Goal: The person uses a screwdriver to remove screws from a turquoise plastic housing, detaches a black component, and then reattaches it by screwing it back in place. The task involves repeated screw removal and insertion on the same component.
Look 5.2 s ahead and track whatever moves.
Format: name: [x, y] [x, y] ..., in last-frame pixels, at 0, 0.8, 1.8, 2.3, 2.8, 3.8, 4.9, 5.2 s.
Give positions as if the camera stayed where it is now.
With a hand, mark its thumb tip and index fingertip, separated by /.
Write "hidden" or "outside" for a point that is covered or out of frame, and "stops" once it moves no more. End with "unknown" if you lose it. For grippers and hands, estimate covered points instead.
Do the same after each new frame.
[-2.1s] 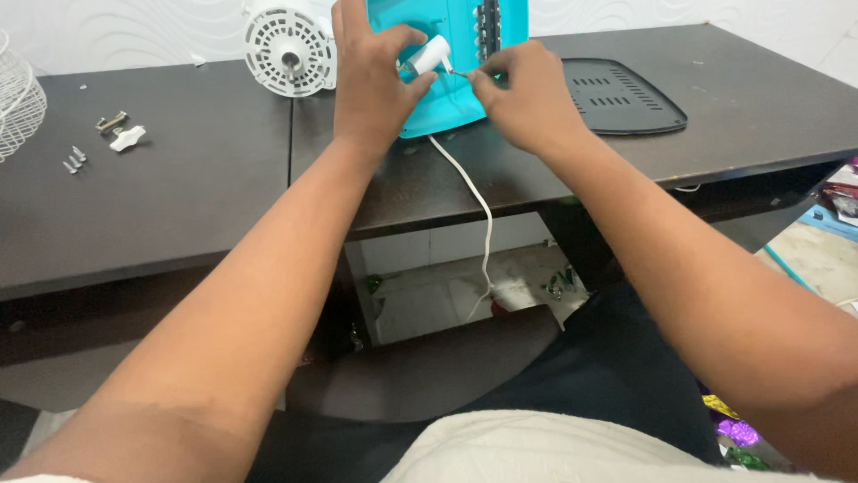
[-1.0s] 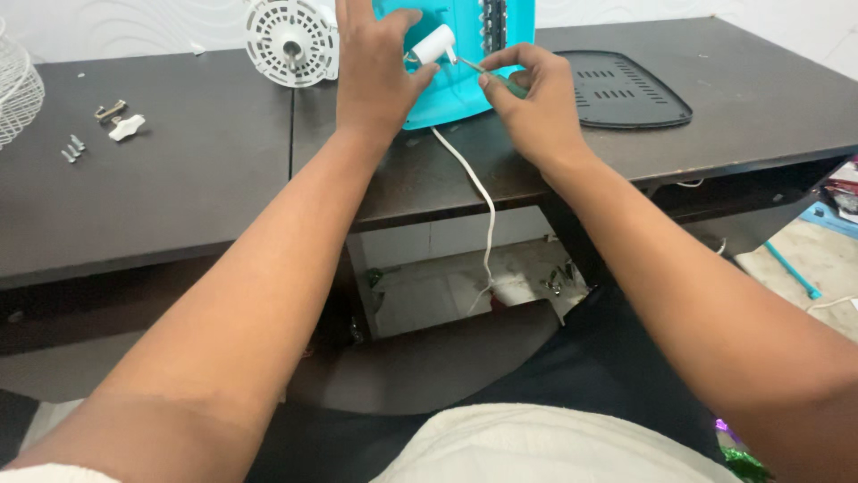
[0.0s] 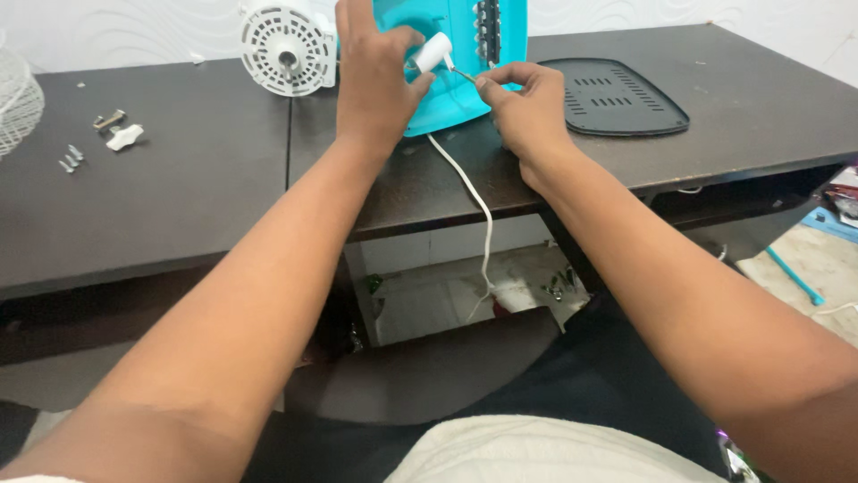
small green-handled screwdriver: [484, 85] [486, 78] [483, 79] [480, 78] [484, 83] [484, 85] [478, 70] [467, 65]
right hand: [479, 84]/[479, 91] [474, 70]/[479, 70] [471, 81]/[472, 73] [477, 85]/[467, 65] [471, 80]/[474, 74] stops

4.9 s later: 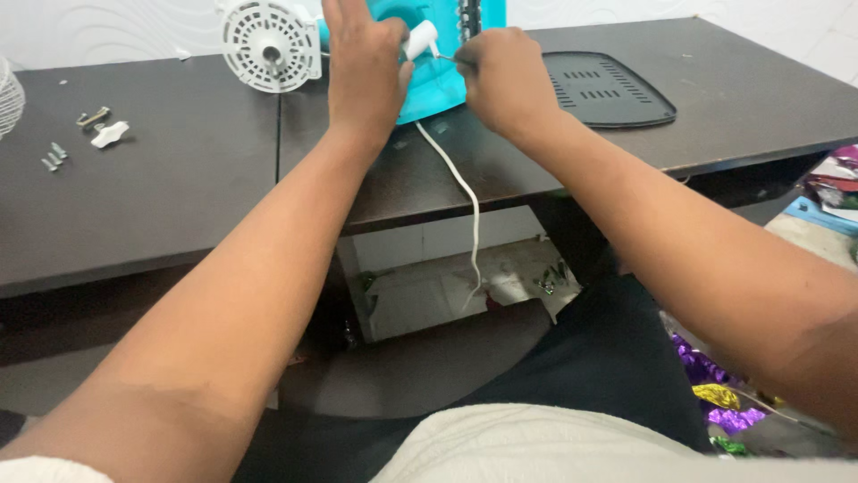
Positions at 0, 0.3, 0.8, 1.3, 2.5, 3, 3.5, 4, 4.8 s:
right hand: [466, 67]/[458, 64] [474, 69]/[455, 65] [457, 60]/[467, 60] [459, 65]/[467, 61] [468, 62]/[472, 71] [479, 53]/[463, 63] [489, 83]/[457, 56] [466, 59]/[465, 76] [469, 58]/[468, 64]

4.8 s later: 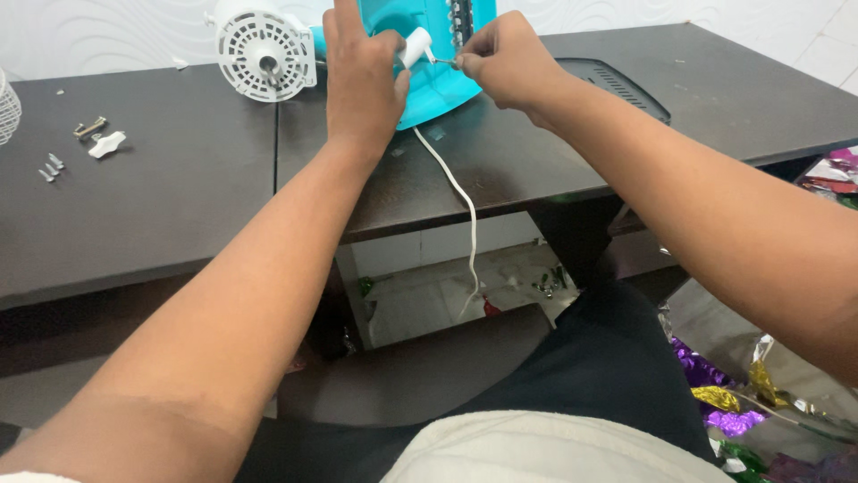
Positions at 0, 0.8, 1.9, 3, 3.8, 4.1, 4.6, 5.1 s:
small green-handled screwdriver: [459, 63] [461, 63] [456, 63] [457, 62] [481, 68] [466, 84] [466, 84] [546, 50]
small metal screw: [433, 60] [432, 62] [432, 62] [433, 61] [567, 57] stops
left hand: [402, 78]/[399, 53] [401, 78]/[397, 55] [401, 79]/[397, 53] [400, 77]/[395, 52] [402, 77]/[395, 47] [426, 64]/[425, 50] [448, 122]/[448, 116] [500, 92]/[489, 79]
right hand: [463, 64]/[462, 70] [459, 63]/[462, 59] [462, 68]/[456, 62] [456, 64]/[457, 58] [480, 60]/[476, 62] [447, 107]/[455, 103] [456, 105]/[460, 94] [523, 66]/[536, 68]

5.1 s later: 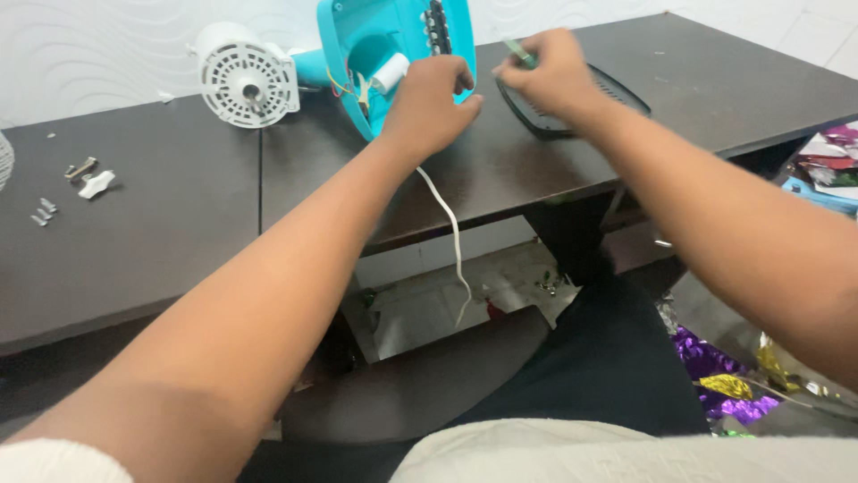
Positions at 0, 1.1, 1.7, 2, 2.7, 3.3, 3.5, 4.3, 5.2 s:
small green-handled screwdriver: [521, 55] [565, 48] [487, 57] [481, 64] [478, 56] [475, 96] [475, 97] [469, 99] [469, 110]
left hand: [478, 100]/[466, 88] [568, 118]/[559, 94] [372, 49]/outside [349, 44]/[316, 19] [309, 44]/[290, 46] [319, 51]/[302, 64] [331, 54]/[306, 65] [336, 52]/[312, 55] [329, 52]/[310, 51]
right hand: [500, 72]/[514, 74] [551, 66]/[557, 63] [493, 57]/[475, 60] [472, 68]/[469, 84] [470, 58]/[478, 40] [471, 95]/[465, 98] [468, 98]/[462, 96] [457, 103]/[453, 91] [465, 116]/[462, 107]

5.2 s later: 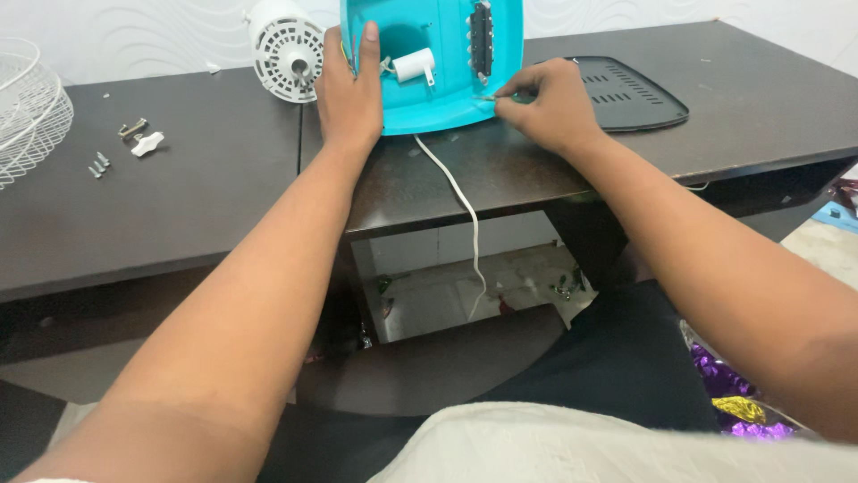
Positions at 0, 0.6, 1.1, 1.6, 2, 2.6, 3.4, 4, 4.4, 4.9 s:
small green-handled screwdriver: [507, 98] [501, 101] [514, 82] [515, 80] [515, 85] [513, 82] [524, 79] [514, 69] [511, 69] [508, 73]
left hand: [374, 30]/[354, 28] [466, 111]/[467, 86] [479, 140]/[478, 102] [474, 141]/[475, 110] [473, 141]/[474, 111] [473, 142]/[472, 112] [471, 144]/[465, 115] stops
right hand: [502, 104]/[500, 94] [508, 99]/[507, 108] [516, 80]/[514, 88] [518, 77]/[517, 78] [522, 70]/[515, 90] [521, 67]/[514, 90] [527, 89]/[510, 71] [516, 72]/[513, 65] [524, 78]/[508, 70] [506, 73]/[499, 65]

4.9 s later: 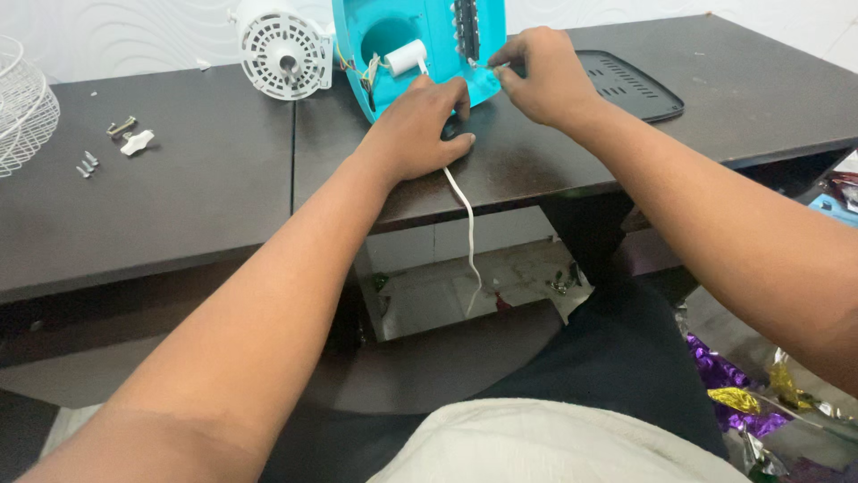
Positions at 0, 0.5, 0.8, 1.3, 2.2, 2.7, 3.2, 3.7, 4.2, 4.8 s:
right hand: [500, 69]/[493, 60] [496, 69]/[502, 61] [503, 71]/[502, 61] [506, 61]/[510, 58] stops

